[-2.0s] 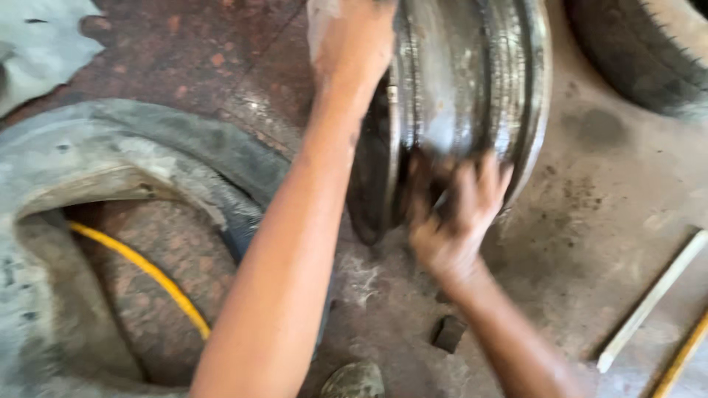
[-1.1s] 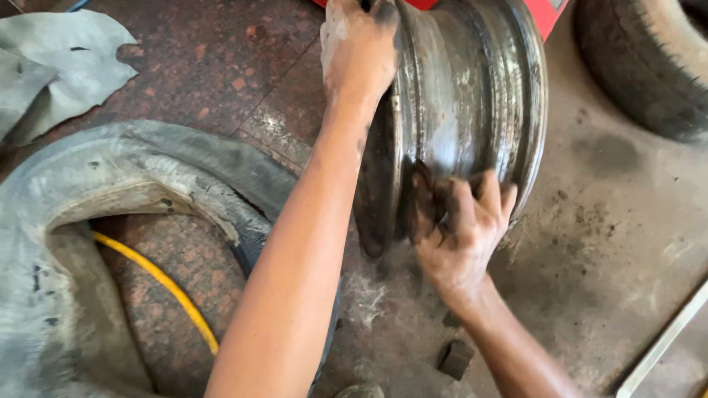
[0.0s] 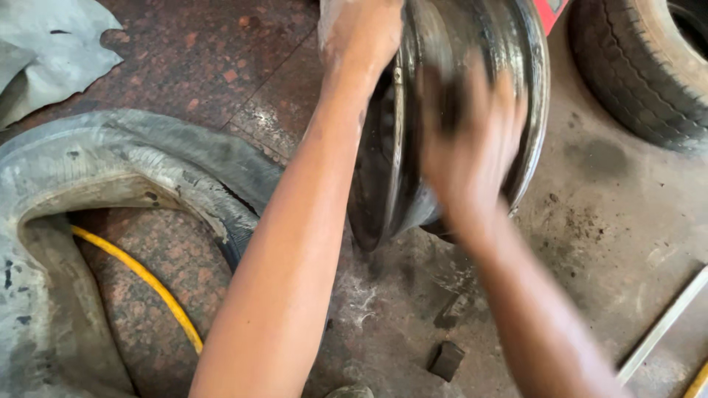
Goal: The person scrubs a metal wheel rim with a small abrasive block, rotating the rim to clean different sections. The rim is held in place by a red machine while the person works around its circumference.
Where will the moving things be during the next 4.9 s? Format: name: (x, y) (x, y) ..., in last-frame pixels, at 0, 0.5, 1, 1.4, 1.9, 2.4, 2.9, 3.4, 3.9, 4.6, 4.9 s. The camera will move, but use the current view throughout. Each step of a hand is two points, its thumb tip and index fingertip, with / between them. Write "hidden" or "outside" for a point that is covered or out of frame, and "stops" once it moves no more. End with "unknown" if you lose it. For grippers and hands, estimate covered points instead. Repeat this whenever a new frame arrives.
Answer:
metal wheel rim: (446, 105) (457, 127) (462, 148) (464, 162) (464, 172) (462, 165) (457, 175) (457, 146) (457, 141) (463, 138) (455, 136)
dark brown abrasive piece: (446, 97) (439, 19) (424, 16) (432, 29) (419, 38) (415, 19) (438, 16) (500, 162) (533, 162) (549, 203) (546, 57)
left hand: outside/(383, 1) (391, 9)/outside (405, 70)/(394, 46) (413, 118)/(400, 76) (420, 160)/(411, 103) (419, 141)/(409, 83) (417, 115)/(401, 68) (432, 125)/(398, 69) (434, 111)/(391, 58) (437, 87)/(401, 35) (426, 80)/(391, 32)
right hand: (430, 88)/(451, 73) (418, 35)/(442, 23) (419, 20)/(442, 7) (424, 41)/(443, 35) (418, 37)/(434, 26) (411, 23)/(427, 3) (438, 4)/(458, 3) (475, 161)/(496, 151) (518, 162)/(534, 165) (547, 166)/(557, 174) (544, 71)/(559, 54)

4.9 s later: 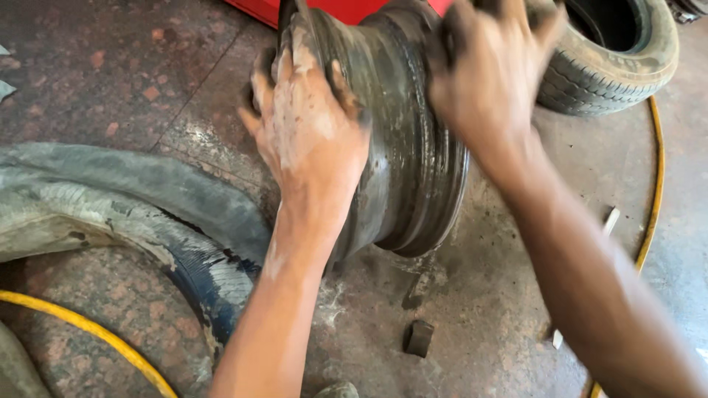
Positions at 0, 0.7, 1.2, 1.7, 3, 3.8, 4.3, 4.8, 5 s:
metal wheel rim: (376, 122) (369, 122) (381, 146) (381, 141) (384, 129) (381, 123) (390, 125) (382, 121) (387, 129)
dark brown abrasive piece: (445, 39) (496, 57) (485, 57) (490, 102) (459, 98) (448, 106) (436, 120) (436, 74) (413, 3)
left hand: (337, 70)/(293, 25) (390, 133)/(384, 70) (433, 160)/(440, 102) (376, 62)/(370, 23) (344, 21)/outside (346, 13)/outside (347, 12)/outside (356, 30)/outside (356, 49)/outside
right hand: (445, 52)/(455, 34) (510, 11)/(505, 33) (510, 22)/(488, 34) (485, 103)/(499, 89) (451, 108)/(462, 84) (438, 117)/(451, 92) (432, 139)/(439, 112) (439, 88)/(437, 70) (412, 15)/(415, 10)

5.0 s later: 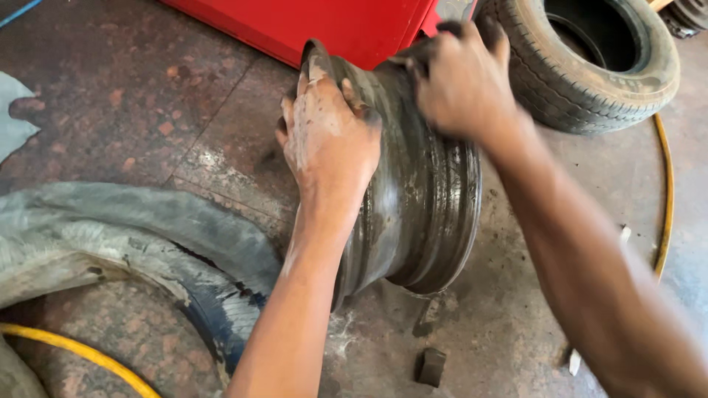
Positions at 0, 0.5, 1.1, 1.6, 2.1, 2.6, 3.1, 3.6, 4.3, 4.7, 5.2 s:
metal wheel rim: (396, 175) (394, 178) (391, 173) (391, 155) (396, 171) (405, 196) (394, 174) (406, 190) (401, 167) (404, 156) (405, 156)
dark brown abrasive piece: (418, 55) (419, 84) (455, 116) (452, 169) (449, 133) (446, 94) (448, 109) (454, 198) (452, 169) (453, 157) (424, 178)
left hand: (364, 101)/(310, 54) (356, 101)/(311, 68) (370, 111)/(308, 65) (343, 56)/(309, 36) (373, 183)/(330, 134) (354, 79)/(338, 63) (359, 54)/(348, 45) (354, 58)/(326, 19) (368, 145)/(328, 95) (370, 92)/(331, 51) (373, 91)/(344, 75)
right hand: (417, 68)/(419, 60) (427, 98)/(417, 85) (444, 119)/(443, 113) (468, 193)/(457, 156) unknown

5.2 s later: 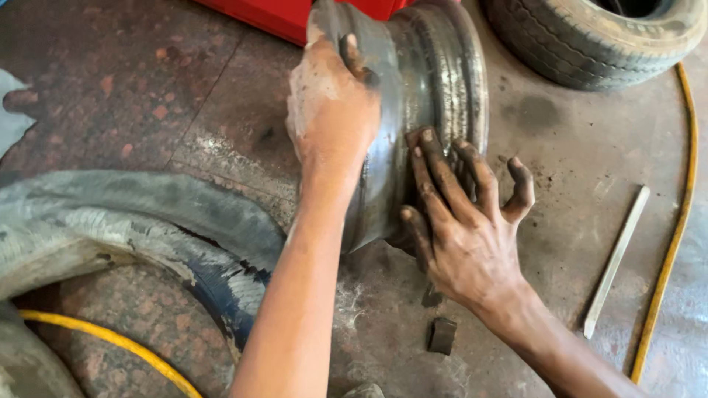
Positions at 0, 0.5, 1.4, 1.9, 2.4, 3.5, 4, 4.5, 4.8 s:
metal wheel rim: (398, 122) (398, 118) (384, 127) (396, 137) (391, 124) (405, 141) (410, 142) (401, 152) (406, 148)
dark brown abrasive piece: (418, 144) (421, 100) (404, 60) (394, 48) (377, 116) (350, 10) (353, 5) (352, 39) (350, 23)
left hand: (359, 51)/(326, 35) (374, 69)/(311, 19) (345, 34)/outside (327, 20)/outside (322, 17)/outside (355, 101)/(324, 63) (360, 130)/(332, 84) (350, 128)/(326, 82) (357, 141)/(333, 89)
right hand: (403, 183)/(425, 120) (391, 146)/(409, 82) (390, 122)/(398, 63) (373, 113)/(375, 64) (370, 163)/(361, 105) (351, 11)/outside (350, 8)/outside (349, 51)/(361, 30) (349, 35)/outside

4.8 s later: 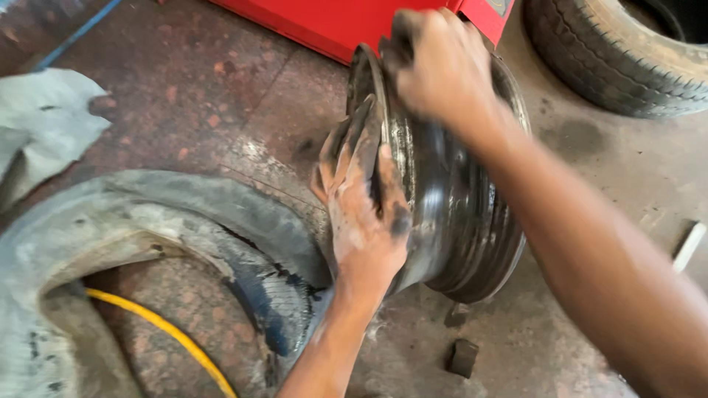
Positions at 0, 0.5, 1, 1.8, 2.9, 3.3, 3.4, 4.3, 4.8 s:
metal wheel rim: (438, 171) (448, 174) (458, 171) (439, 171) (428, 140) (425, 168) (424, 166) (423, 154) (418, 131)
dark brown abrasive piece: (396, 50) (397, 46) (475, 155) (380, 138) (349, 20) (350, 50) (360, 62) (357, 46) (369, 16)
left hand: (392, 162)/(374, 114) (397, 169)/(386, 118) (409, 242)/(384, 198) (405, 207)/(374, 167) (388, 231)/(362, 197) (384, 199)/(350, 163) (384, 197)/(350, 159) (380, 186)/(351, 158) (377, 194)/(342, 151)
right hand: (394, 61)/(403, 27) (389, 49)/(405, 36) (458, 165)/(462, 149) (428, 165)/(364, 121) (390, 49)/(342, 13) (401, 108)/(341, 52) (407, 128)/(348, 66) (409, 131)/(349, 80) (407, 67)/(362, 13)

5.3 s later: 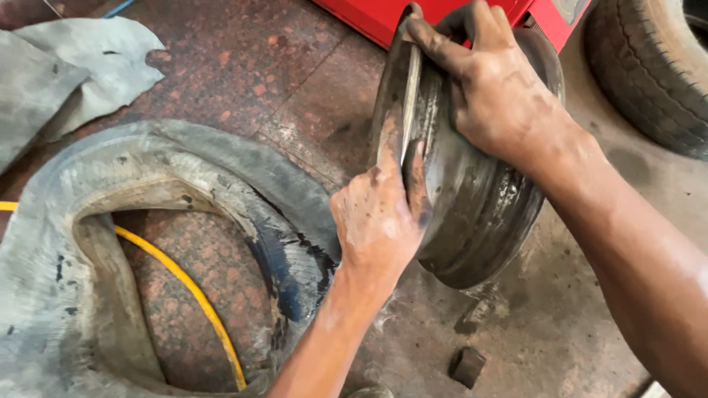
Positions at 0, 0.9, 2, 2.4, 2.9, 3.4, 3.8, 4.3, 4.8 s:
metal wheel rim: (465, 149) (455, 141) (468, 138) (466, 137) (509, 231) (510, 219) (515, 204) (509, 189) (508, 189)
dark brown abrasive piece: (418, 29) (410, 32) (419, 107) (422, 5) (489, 71) (478, 107) (480, 131) (500, 71) (494, 72)
left hand: (417, 158)/(387, 125) (411, 152)/(393, 121) (408, 151)/(398, 116) (406, 181)/(390, 131) (461, 180)/(445, 138) (434, 171)/(432, 165) (441, 194)/(435, 151) (445, 164)/(437, 126) (437, 161)/(442, 127)
right hand: (454, 92)/(405, 37) (455, 109)/(396, 67) (439, 130)/(408, 75) (447, 50)/outside (499, 112)/(465, 59) (485, 166)/(465, 97) (489, 168)/(484, 88) (503, 137)/(475, 69) (489, 103)/(482, 63)

